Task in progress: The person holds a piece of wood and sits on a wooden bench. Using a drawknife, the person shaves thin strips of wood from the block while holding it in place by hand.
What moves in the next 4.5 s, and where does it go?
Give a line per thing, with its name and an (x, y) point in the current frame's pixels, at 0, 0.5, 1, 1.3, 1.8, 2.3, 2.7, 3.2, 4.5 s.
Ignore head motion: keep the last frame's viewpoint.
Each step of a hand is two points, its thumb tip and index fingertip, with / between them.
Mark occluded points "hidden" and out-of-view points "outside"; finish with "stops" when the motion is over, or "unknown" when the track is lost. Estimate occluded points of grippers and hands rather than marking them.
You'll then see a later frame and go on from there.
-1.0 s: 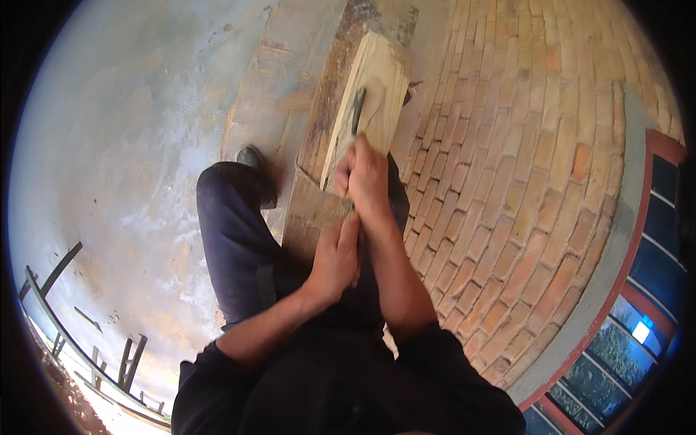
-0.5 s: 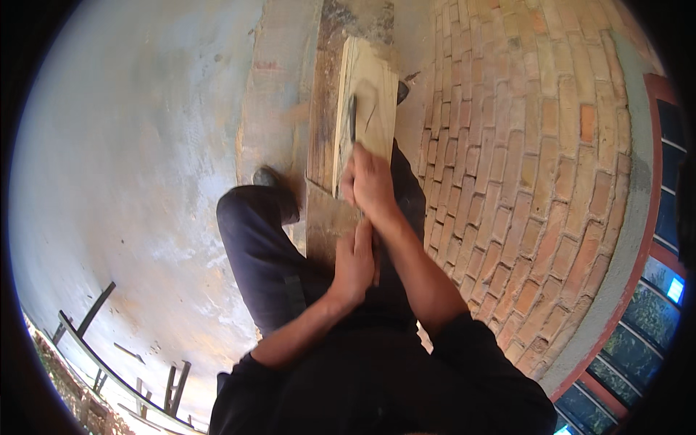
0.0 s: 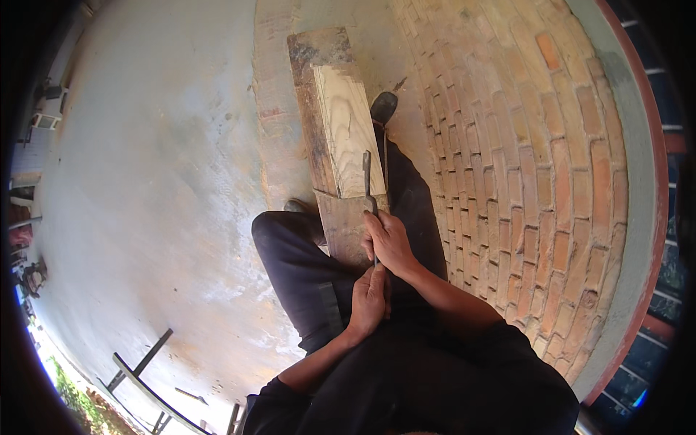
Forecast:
metal shaving tool with wooden handle: (375, 228) (412, 260) (425, 272) (435, 275) (444, 274) (441, 263) (424, 254) (364, 179) (350, 147)
left hand: (380, 265)/(388, 284) (418, 293)/(413, 308) (386, 262)/(383, 271) (354, 209)/(329, 194) (381, 179)/(352, 149) (385, 182)/(358, 151) (371, 180)/(348, 158) (371, 224)/(388, 233) (358, 170)/(373, 181)
right hand: (365, 212)/(369, 232) (405, 242)/(403, 255) (427, 248)/(422, 262) (437, 253)/(433, 266) (446, 254)/(440, 265) (442, 247)/(437, 260) (424, 236)/(421, 253) (358, 150)/(360, 177) (338, 110)/(346, 133)

